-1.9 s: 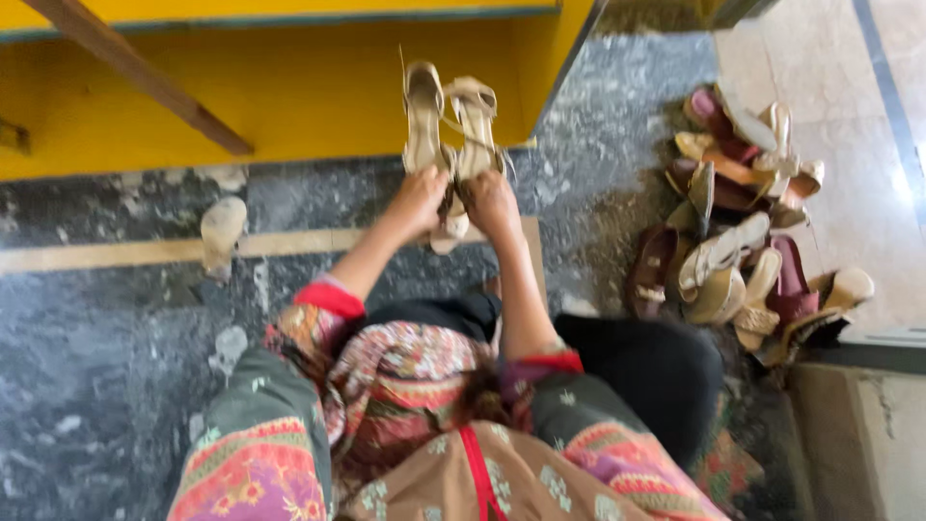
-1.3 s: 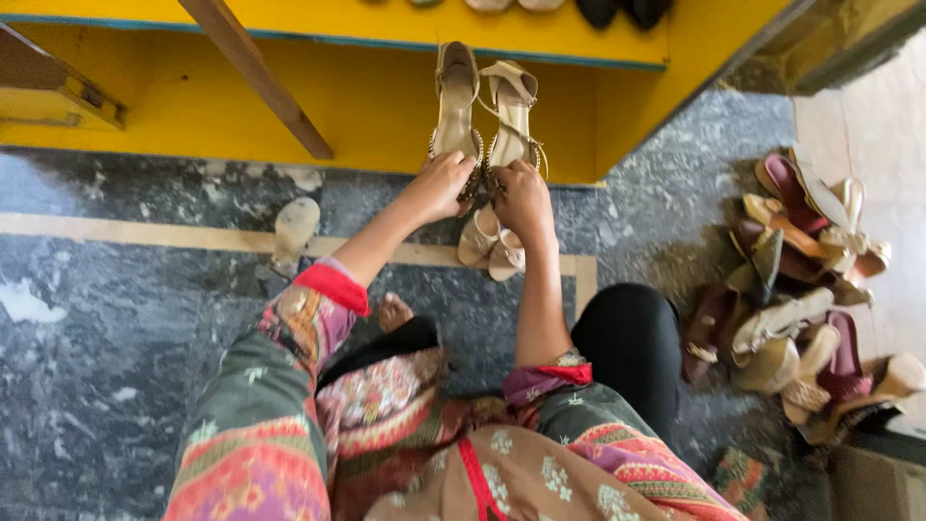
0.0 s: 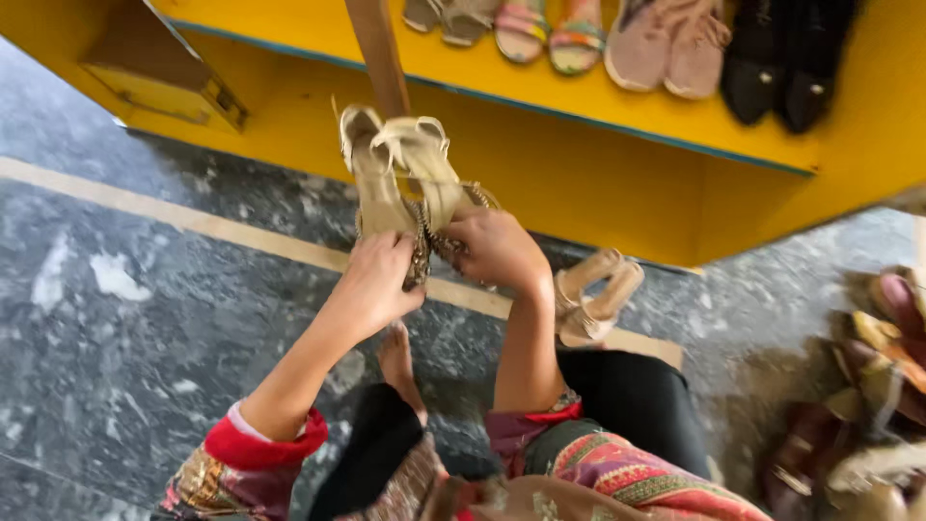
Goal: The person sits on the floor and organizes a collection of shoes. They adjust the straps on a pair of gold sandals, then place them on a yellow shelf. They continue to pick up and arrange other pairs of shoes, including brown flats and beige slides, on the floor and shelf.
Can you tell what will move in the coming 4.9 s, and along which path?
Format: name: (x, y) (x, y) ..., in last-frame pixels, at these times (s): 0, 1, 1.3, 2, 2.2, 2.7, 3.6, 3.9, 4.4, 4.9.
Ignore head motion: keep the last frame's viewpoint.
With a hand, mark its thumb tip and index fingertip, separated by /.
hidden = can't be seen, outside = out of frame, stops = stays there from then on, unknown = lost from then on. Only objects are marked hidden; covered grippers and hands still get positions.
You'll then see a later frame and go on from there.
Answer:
gold beaded ankle-strap sandal: (380, 195) (256, 5) outside outside outside outside outside stops
gold beaded ankle-strap sandal: (438, 188) outside outside outside outside outside outside outside outside outside
left hand: (419, 289)/(408, 244) (214, 71)/(214, 19) (234, 35)/outside (289, 3)/outside (295, 9)/outside (280, 0)/outside (267, 15)/outside (272, 20)/outside (273, 27)/outside (277, 31)/outside
right hand: (457, 255)/(438, 234) (250, 53)/(245, 41) (270, 10)/(272, 15) outside outside outside (284, 10)/outside (281, 12)/outside (286, 8)/outside (280, 18)/outside

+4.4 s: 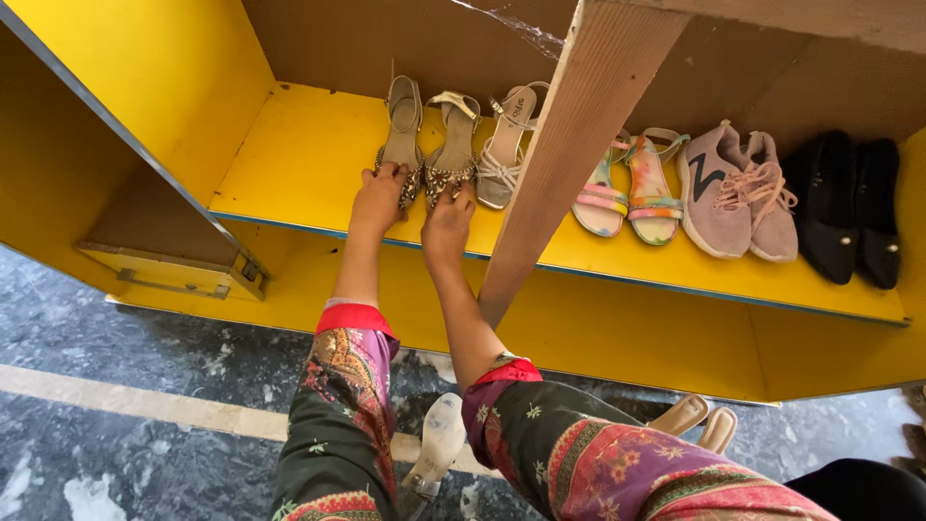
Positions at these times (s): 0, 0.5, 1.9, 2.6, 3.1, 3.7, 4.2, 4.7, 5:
gold beaded ankle-strap sandal: (401, 142) (405, 148) (423, 244) stops
gold beaded ankle-strap sandal: (453, 151) (455, 156) (475, 236) stops
beige slide with bow: (677, 417) (677, 417) (677, 417) (677, 417) (693, 493) (669, 474) (671, 474) (670, 466) (662, 463)
beige slide with bow: (716, 431) (716, 431) (716, 431) (716, 431) (736, 516) (715, 494) (717, 492) (719, 477) (712, 473)
left hand: (400, 220)/(404, 166) (407, 225)/(394, 163) (539, 452)/(512, 422) outside/(736, 514) (699, 516)/(702, 494) (682, 503)/(678, 487) (677, 511)/(671, 515) (687, 510)/(681, 508) (680, 518)/(675, 513)
right hand: (435, 210)/(455, 177) (428, 220)/(454, 187) (566, 491)/(562, 453) outside/(741, 503) outside outside/(710, 520) outside outside/(718, 515) outside/(715, 510)

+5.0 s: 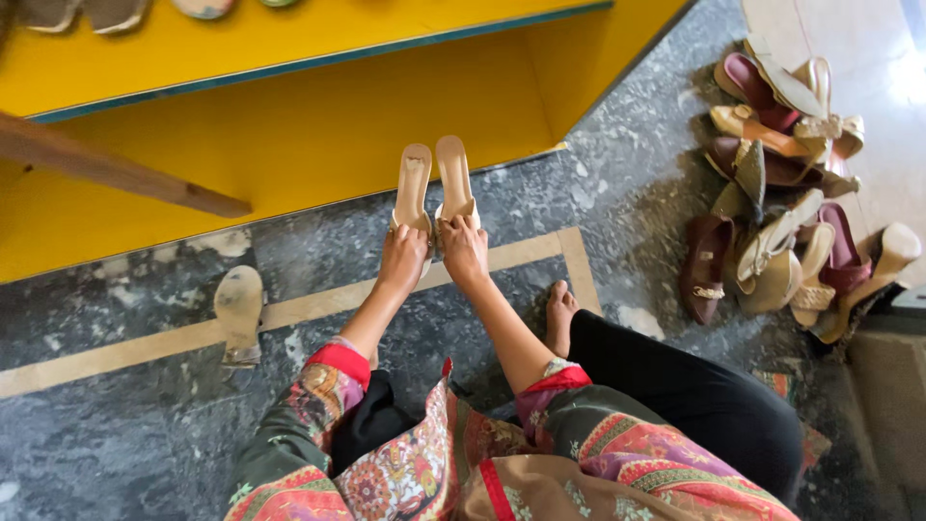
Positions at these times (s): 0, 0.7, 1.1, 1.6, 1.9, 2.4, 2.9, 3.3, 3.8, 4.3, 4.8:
beige slide with bow: (412, 203) (278, 277) (139, 306) outside outside outside outside outside outside outside outside
beige slide with bow: (456, 195) (321, 245) (168, 257) outside outside outside outside outside outside outside outside
left hand: (424, 245)/(421, 243) (310, 319)/(307, 313) (179, 339)/(170, 330) outside outside outside outside outside outside outside outside
right hand: (448, 242)/(441, 225) (335, 290)/(324, 282) (209, 293)/(182, 289) outside outside outside outside outside outside outside outside

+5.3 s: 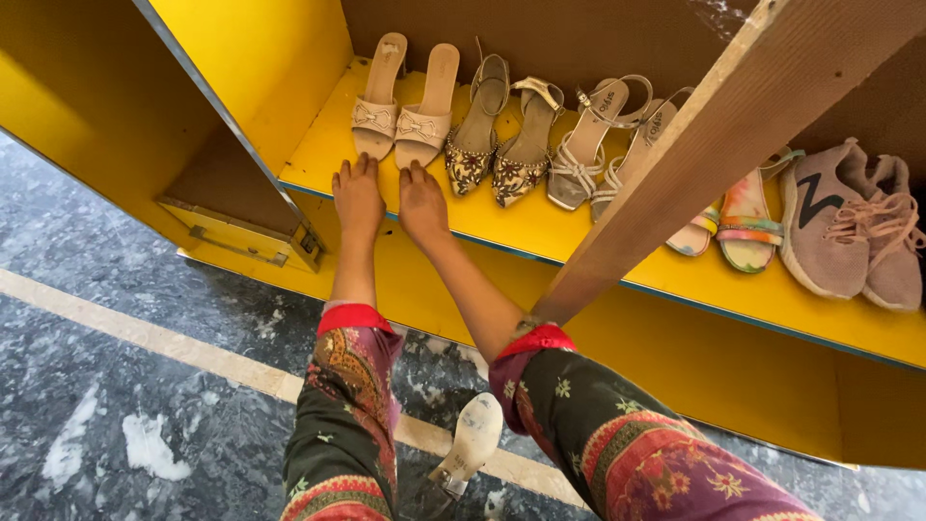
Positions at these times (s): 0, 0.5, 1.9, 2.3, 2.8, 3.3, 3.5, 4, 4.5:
beige slide with bow: (378, 97) (371, 129) hidden hidden hidden hidden hidden hidden hidden
beige slide with bow: (428, 109) (421, 139) hidden hidden hidden hidden hidden hidden hidden
brown cross-strap sandal with pale sole: (469, 443) (469, 443) (520, 516) (530, 517) (522, 520) (532, 508) (553, 507) outside outside
left hand: (369, 186)/(370, 157) (379, 242)/(373, 218) outside outside outside outside outside outside outside
right hand: (408, 189)/(406, 167) (393, 256)/(390, 225) outside (539, 513)/(542, 501) outside outside outside outside outside

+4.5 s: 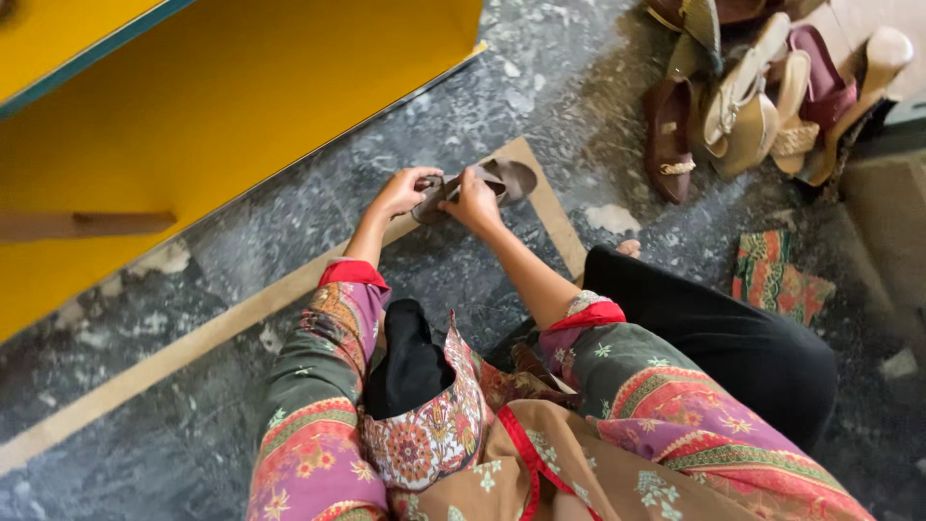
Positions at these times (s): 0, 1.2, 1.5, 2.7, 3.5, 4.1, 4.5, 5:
brown cross-strap sandal with pale sole: (475, 190) (583, 63) (588, 92) (617, 51) (617, 51) (617, 51) (611, 58) (597, 70)
brown cross-strap sandal with pale sole: hidden (704, 90) (704, 90) (756, 11) outside (574, 49) (549, 85) (554, 73)
left hand: (423, 197)/(444, 173) (575, 68)/(574, 40) (580, 71)/(572, 45) (590, 108)/(584, 70) (592, 110)/(584, 81) (564, 77)/(558, 62) (553, 91)/(548, 75) (567, 100)/(543, 58)
right hand: (441, 206)/(464, 179) (581, 81)/(579, 99) (598, 128)/(603, 134) (749, 36)/(760, 27) (811, 37)/(825, 15) (597, 92)/(595, 72) (614, 96)/(615, 66) (603, 106)/(602, 89)

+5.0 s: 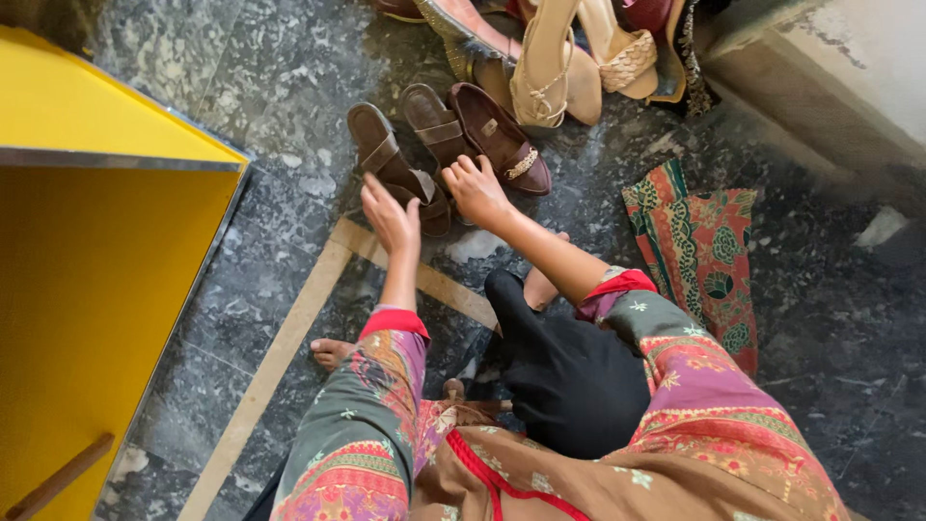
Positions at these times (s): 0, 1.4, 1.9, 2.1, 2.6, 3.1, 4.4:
brown cross-strap sandal with pale sole: (441, 142) (447, 157) (451, 157) (453, 157) (453, 158) (414, 165) (398, 168)
brown cross-strap sandal with pale sole: (394, 166) (406, 177) (410, 177) (411, 177) (411, 177) (379, 191) (362, 195)
left hand: (417, 200)/(366, 175) (436, 211)/(426, 192) (430, 227)/(417, 200) (432, 225)/(431, 209) (438, 232)/(434, 209) (415, 235)/(410, 215) (406, 266)/(390, 229)
right hand: (458, 190)/(449, 174) (456, 198)/(450, 191) (470, 204)/(458, 179) (470, 221)/(453, 178) (478, 213)/(464, 192) (451, 221)/(434, 206) (436, 232)/(408, 201)

